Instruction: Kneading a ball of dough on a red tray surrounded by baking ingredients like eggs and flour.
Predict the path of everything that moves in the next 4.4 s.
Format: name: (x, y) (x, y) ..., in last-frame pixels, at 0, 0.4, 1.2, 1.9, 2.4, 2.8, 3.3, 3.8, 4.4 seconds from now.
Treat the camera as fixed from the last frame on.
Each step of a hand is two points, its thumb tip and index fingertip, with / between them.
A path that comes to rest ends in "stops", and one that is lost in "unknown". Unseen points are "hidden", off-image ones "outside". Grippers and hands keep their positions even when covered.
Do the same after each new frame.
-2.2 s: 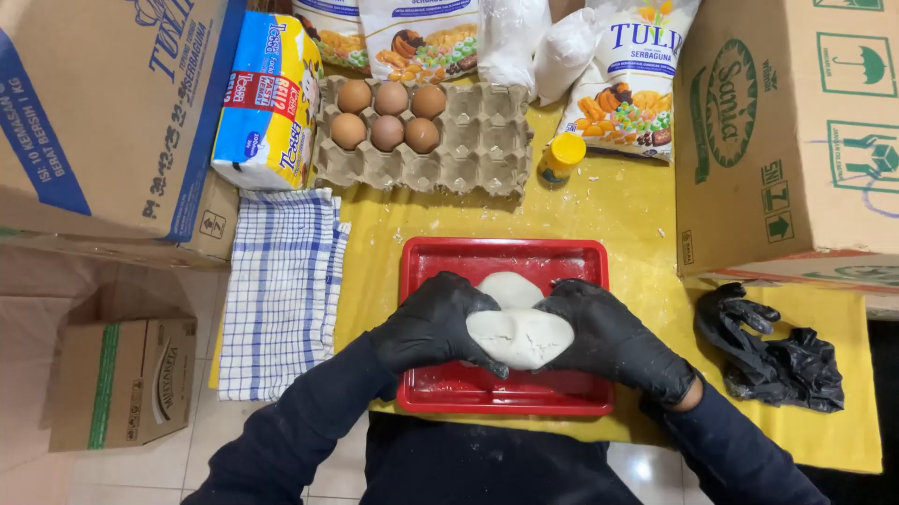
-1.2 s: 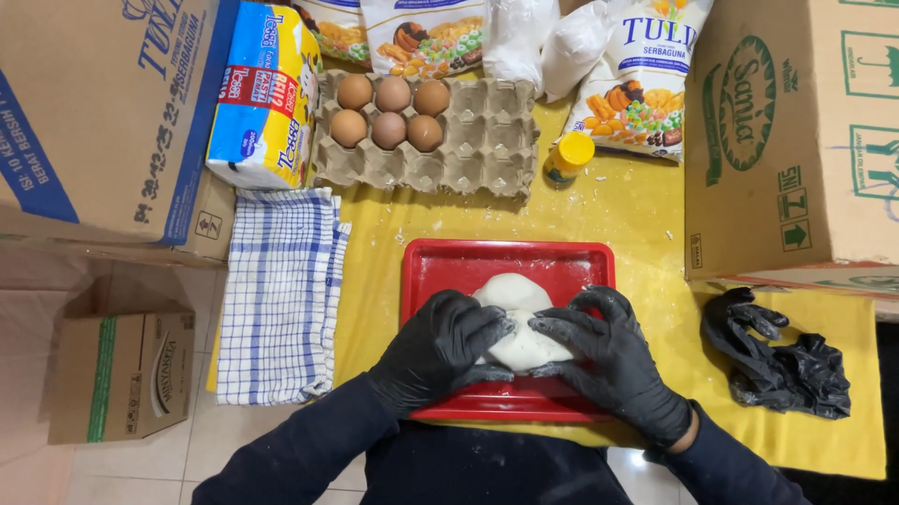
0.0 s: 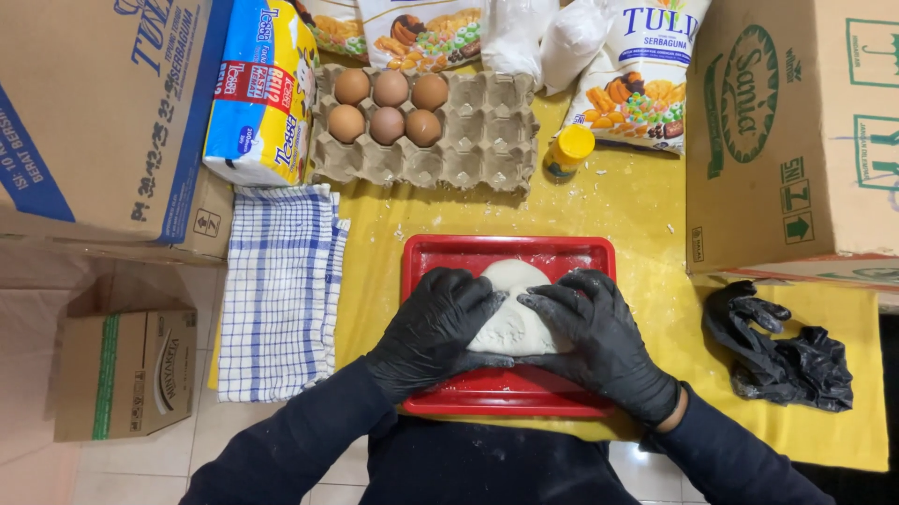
ball of white dough: (515, 311) (515, 301) (528, 314) (514, 306) (519, 331) (512, 323) (502, 318) (516, 288) (506, 319)
left hand: (514, 360)/(498, 294) (510, 341)/(490, 295) (496, 375)/(502, 308) (511, 349)/(501, 296) (500, 372)/(497, 319) (510, 337)/(498, 299) (502, 390)/(511, 323) (500, 321)/(499, 260) (492, 373)/(499, 301)
right hand: (520, 358)/(528, 293) (526, 345)/(537, 293) (563, 378)/(571, 307) (528, 348)/(527, 285) (533, 374)/(532, 315) (523, 349)/(528, 301) (516, 382)/(526, 314) (518, 345)/(522, 264) (516, 362)/(513, 296)

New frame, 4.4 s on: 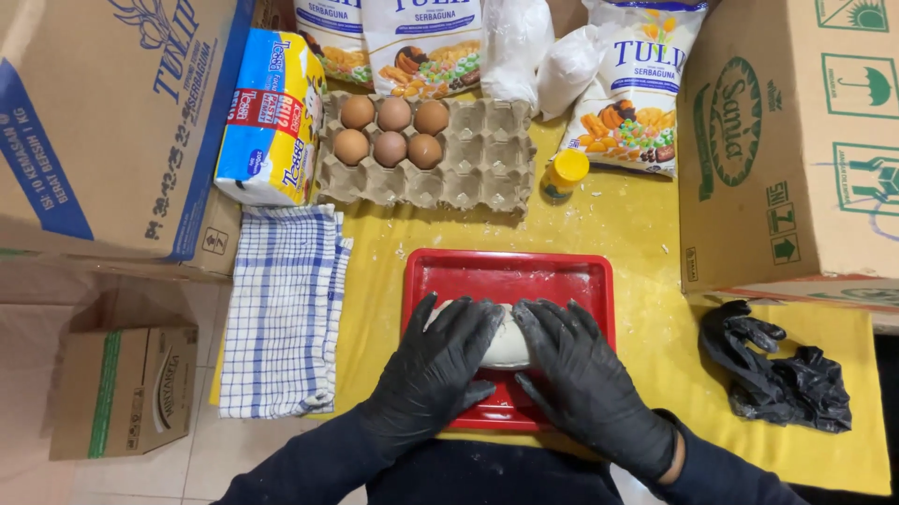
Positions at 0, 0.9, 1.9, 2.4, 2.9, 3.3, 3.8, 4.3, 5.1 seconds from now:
ball of white dough: (506, 334) (525, 334) (510, 357) (508, 334) (510, 348) stops
left hand: (492, 388)/(498, 316) (529, 390)/(512, 301) (455, 303)/(508, 257) (519, 394)/(502, 296) (507, 386)/(492, 340) (510, 390)/(489, 347) (504, 320)/(482, 280) (506, 301)/(499, 281) (502, 334)/(490, 281)
right hand: (515, 376)/(512, 311) (563, 389)/(546, 278) (494, 427)/(515, 289) (500, 375)/(519, 295) (519, 374)/(527, 341) (543, 395)/(542, 325) (527, 318)/(514, 284) (514, 296)/(514, 284) (516, 374)/(515, 291)

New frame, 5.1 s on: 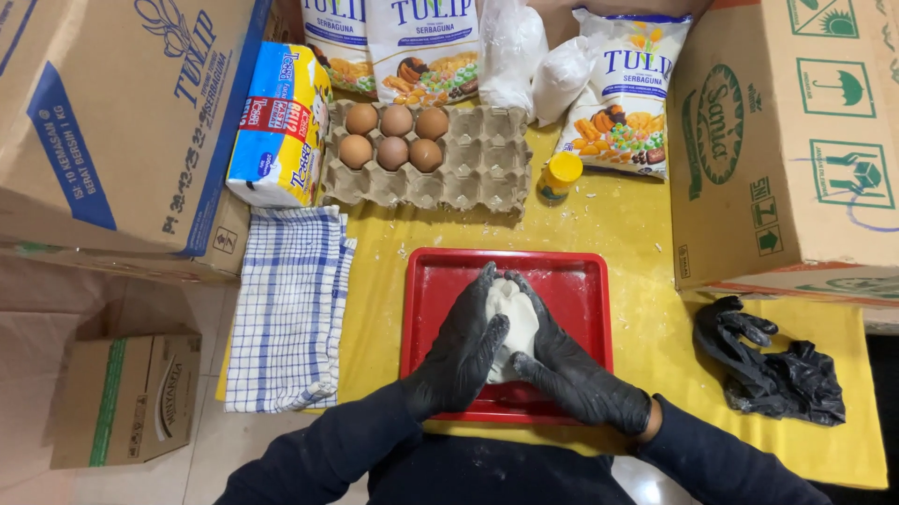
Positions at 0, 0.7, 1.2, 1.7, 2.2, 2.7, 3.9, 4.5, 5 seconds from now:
ball of white dough: (510, 327) (502, 330) (504, 335) (494, 330) (500, 339) (501, 340) (502, 343) (494, 341) (497, 337)
left hand: (500, 320)/(488, 272) (514, 329)/(502, 277) (509, 328)/(500, 283) (510, 373)/(486, 289) (497, 359)/(493, 311) (495, 362)/(502, 324) (484, 392)/(475, 331) (463, 370)/(437, 306) (491, 331)/(478, 286)
right hand: (513, 353)/(512, 278) (485, 409)/(506, 290) (512, 398)/(537, 277) (490, 401)/(502, 285) (502, 371)/(507, 308) (528, 349)/(509, 322) (522, 375)/(526, 307) (532, 372)/(543, 302) (516, 343)/(518, 309)

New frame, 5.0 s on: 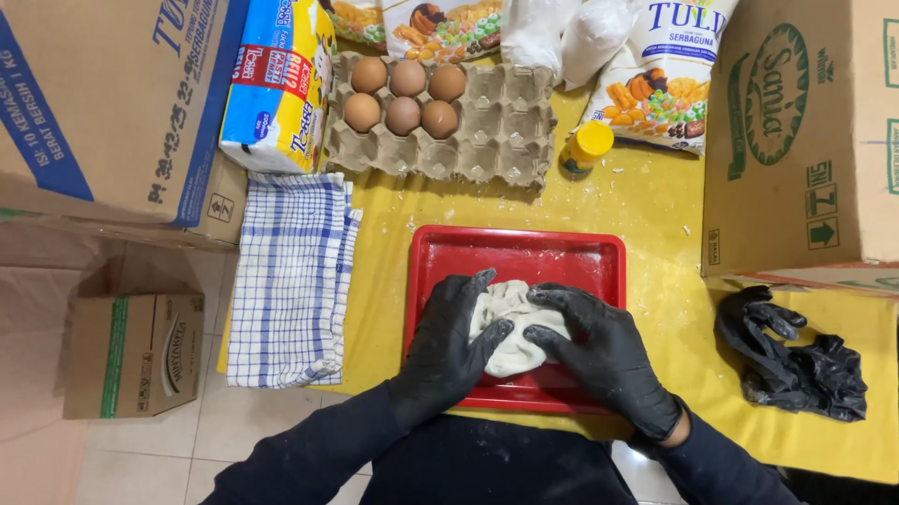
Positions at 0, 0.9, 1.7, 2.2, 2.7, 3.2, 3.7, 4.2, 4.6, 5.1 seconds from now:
left hand: (507, 322)/(495, 273) (485, 359)/(481, 293) (509, 394)/(503, 323) (506, 363)/(498, 329) (501, 382)/(498, 345) (495, 320)/(504, 285) (511, 339)/(494, 309) (512, 387)/(462, 276) (549, 360)/(505, 301) (531, 374)/(503, 319)
right hand: (532, 333)/(536, 297) (500, 400)/(523, 294) (514, 392)/(519, 320) (528, 356)/(530, 326) (540, 387)/(519, 360) (503, 352)/(517, 285) (512, 339)/(522, 294) (538, 381)/(573, 290) (529, 323)/(539, 290) (519, 363)/(538, 305)

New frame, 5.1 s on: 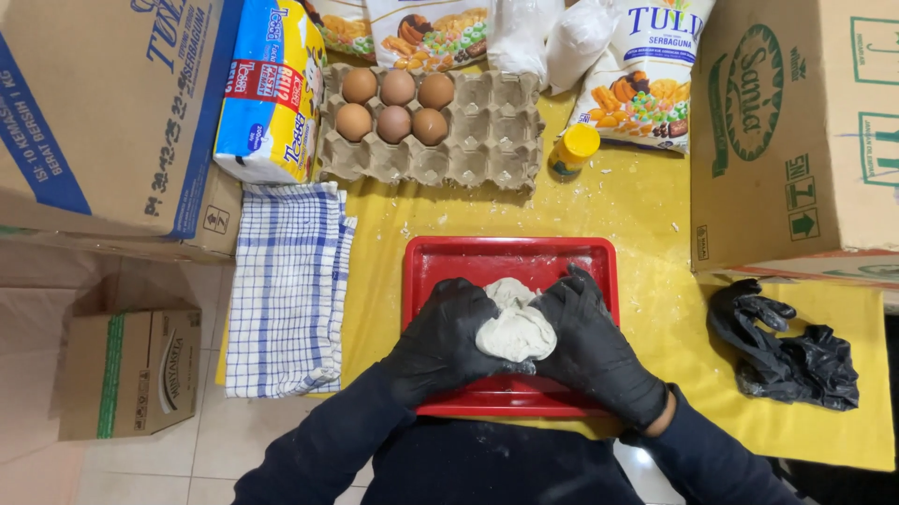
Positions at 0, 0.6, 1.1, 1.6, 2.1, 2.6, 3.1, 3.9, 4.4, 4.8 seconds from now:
ball of white dough: (515, 323) (511, 326) (509, 315) (509, 320) (510, 319) (514, 320) (516, 319) (515, 298) (504, 297) (504, 286)
left hand: (525, 373)/(497, 320) (512, 340)/(495, 324) (515, 383)/(510, 339) (508, 358)/(501, 301) (511, 369)/(495, 303) (499, 370)/(492, 287) (501, 354)/(484, 296) (508, 338)/(499, 266) (500, 361)/(488, 274) (492, 323)/(486, 261)
right hand: (515, 364)/(532, 307) (510, 371)/(518, 314) (544, 380)/(526, 345) (508, 352)/(518, 292) (517, 370)/(517, 295) (534, 357)/(544, 290) (545, 354)/(553, 291) (523, 338)/(524, 271) (510, 342)/(507, 272) (511, 323)/(508, 261)

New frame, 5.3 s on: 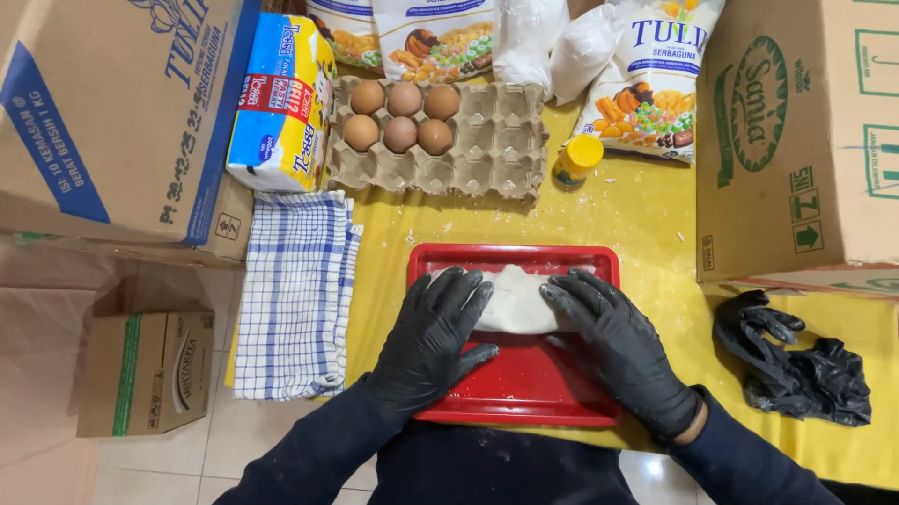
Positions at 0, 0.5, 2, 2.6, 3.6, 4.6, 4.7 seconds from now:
ball of white dough: (514, 302) (524, 271) (510, 296) (528, 282) (504, 340) (521, 338) (521, 340)
left hand: (494, 345)/(486, 287) (510, 300)/(488, 244) (509, 333)/(496, 260) (515, 320)/(503, 246) (482, 332)/(498, 263) (523, 399)/(517, 341) (516, 397)/(510, 346)
right hand: (555, 330)/(546, 288) (550, 289)/(548, 239) (520, 333)/(531, 256) (532, 326)/(549, 252) (558, 377)/(551, 281) (527, 380)/(539, 335) (531, 390)/(541, 343)

